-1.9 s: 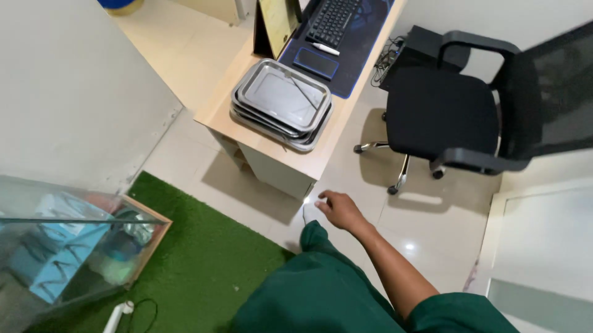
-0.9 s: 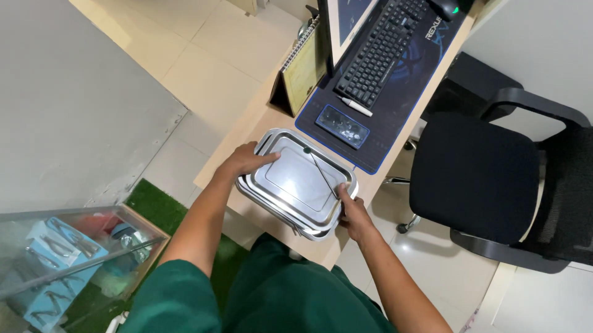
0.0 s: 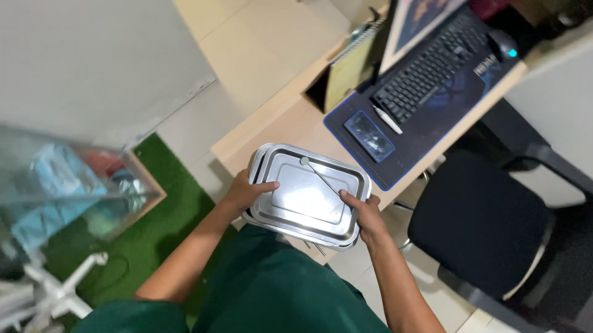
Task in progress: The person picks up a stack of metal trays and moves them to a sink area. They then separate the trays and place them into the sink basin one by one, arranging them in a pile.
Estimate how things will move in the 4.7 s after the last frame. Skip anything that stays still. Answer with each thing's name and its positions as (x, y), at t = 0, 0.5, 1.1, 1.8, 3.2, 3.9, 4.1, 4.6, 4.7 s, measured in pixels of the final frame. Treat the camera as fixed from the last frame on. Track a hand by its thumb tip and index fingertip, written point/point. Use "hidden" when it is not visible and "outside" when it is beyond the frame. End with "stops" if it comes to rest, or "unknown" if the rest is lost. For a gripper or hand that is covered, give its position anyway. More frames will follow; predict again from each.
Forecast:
stack of metal trays: (306, 197) outside outside hidden hidden hidden hidden hidden hidden
single steel tray: (309, 193) outside outside hidden hidden hidden hidden hidden hidden
left hand: (275, 187)/(267, 179) (125, 332)/(113, 320) outside unknown
right hand: (342, 192)/(360, 196) (202, 269)/(227, 249) outside outside unknown

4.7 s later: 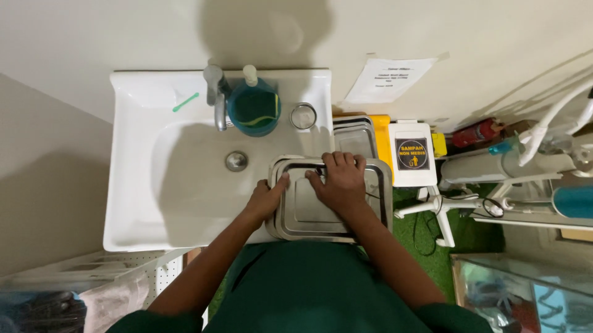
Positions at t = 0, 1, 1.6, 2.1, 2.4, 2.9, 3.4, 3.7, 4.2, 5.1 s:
single steel tray: (335, 199) (338, 198) (337, 198) (338, 197) (338, 194) (340, 194) (340, 194) (341, 195) (342, 196) (341, 189)
blue soap dispenser with sponge: (254, 107) (254, 107) (254, 107) (251, 135) (231, 177) (155, 143) (146, 129) (152, 131) stops
left hand: (288, 176)/(273, 188) (301, 190)/(273, 169) (250, 133)/(252, 144) (247, 153)/(246, 151) (221, 194)/(225, 194) (161, 159)/(166, 158) (148, 144)/(160, 142) (150, 148)/(165, 146) (161, 153)/(168, 151) (200, 120)/(189, 102)
right hand: (308, 174)/(324, 159) (311, 170)/(332, 163) (313, 169)/(332, 160) (315, 169)/(333, 162) (315, 167)/(333, 159) (317, 168)/(336, 161) (318, 167)/(337, 160) (319, 168)/(337, 160) (320, 168)/(339, 160) (319, 162)/(336, 154)

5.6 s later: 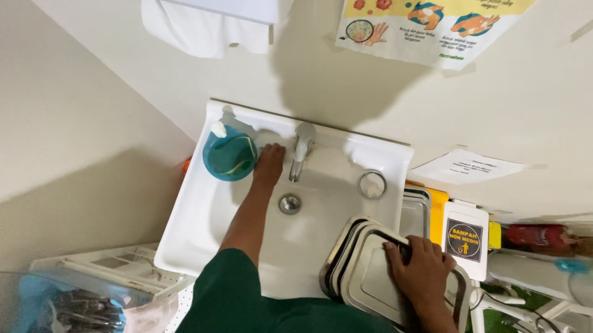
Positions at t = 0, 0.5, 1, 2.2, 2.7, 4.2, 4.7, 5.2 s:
stack of metal trays: (394, 277) (395, 279) (395, 278) (396, 281) (396, 285) (399, 293) (395, 291) (386, 284)
single steel tray: (405, 280) (406, 282) (407, 282) (405, 285) (405, 288) (407, 298) (403, 295) (392, 288)
small green brush: hidden hidden hidden (328, 183) (328, 152) stops
left hand: (279, 159)/(283, 151) (274, 194)/(275, 188) (243, 166)/(247, 168) (327, 177)/(328, 183) (334, 162)/(335, 168) outside (381, 261)/(360, 213) (367, 265)/(345, 212)
right hand: (389, 246)/(408, 242) (390, 248)/(409, 245) (391, 249)/(410, 247) (391, 248)/(410, 245) (391, 247)/(410, 243) (396, 256)/(416, 252) (394, 255)/(415, 252) (429, 270)/(433, 262)

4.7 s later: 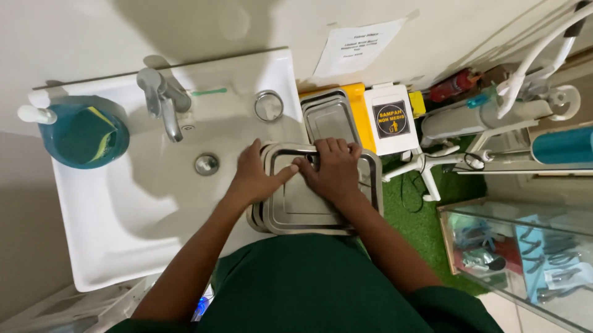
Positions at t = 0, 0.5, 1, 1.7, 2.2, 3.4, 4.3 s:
single steel tray: (322, 190) (317, 189) (318, 189) (319, 191) (318, 191) (353, 164) (317, 188)
dental mirror: hidden (317, 164) (327, 162) (313, 142) (305, 144) hidden (306, 140)
left hand: (293, 170)/(256, 137) (282, 181)/(246, 143) (282, 180)/(246, 143) (281, 175)/(248, 146) (265, 163)/(247, 147) stops
right hand: (298, 159)/(316, 146) (332, 156)/(334, 147) (338, 170)/(342, 169) (327, 155)/(322, 144) (322, 159)/(318, 148) (384, 116)/(387, 115) (321, 149)/(322, 146)

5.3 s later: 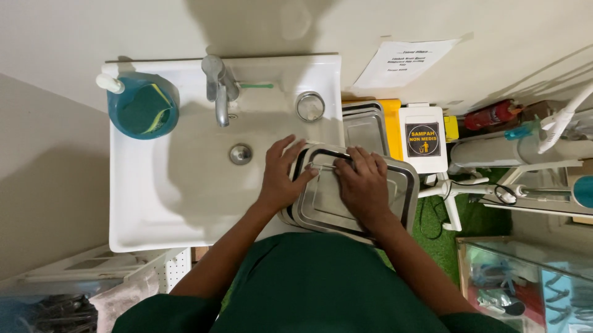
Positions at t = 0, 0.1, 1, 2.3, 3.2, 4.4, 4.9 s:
stack of metal trays: (348, 194) (350, 194) (350, 193) (349, 194) (348, 195) (369, 212) (358, 198)
single steel tray: (355, 194) (356, 194) (356, 192) (355, 193) (428, 166) (331, 190) (217, 179)
dental mirror: (326, 166) (326, 166) (325, 163) (419, 174) (511, 181) (396, 159) (377, 172)
left hand: (316, 172)/(301, 146) (317, 170)/(310, 155) (312, 176)/(283, 149) (314, 187)/(286, 151) (311, 179)/(288, 158) (283, 181)/(288, 173) (182, 185)/(181, 190)
right hand: (337, 171)/(339, 161) (337, 171)/(338, 161) (338, 171)/(344, 164) (404, 189)/(420, 190) (482, 181)/(475, 182) (391, 172)/(386, 169) (364, 189)/(370, 178)

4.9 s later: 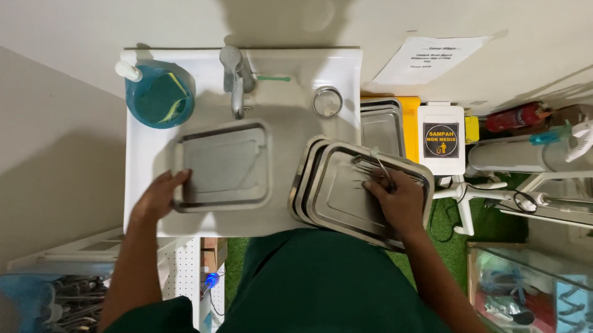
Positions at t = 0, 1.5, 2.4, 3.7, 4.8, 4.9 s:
single steel tray: (222, 166) (251, 154) stops
dental mirror: (383, 167) (368, 165) (375, 165) hidden hidden hidden
bunch of dental instruments: (371, 170) (371, 170) (385, 172) (365, 174) (448, 203) (448, 201)
left hand: (187, 171)/(186, 176) (323, 186)/(295, 152) (323, 189)/(295, 147) (324, 190)/(295, 147) (324, 192)/(296, 159) (325, 192)/(297, 159)
right hand: (368, 184)/(375, 173) (358, 194)/(380, 169) (376, 188)/(387, 174) (377, 193)/(377, 182) (434, 204)/(420, 212) (432, 206)/(414, 214)

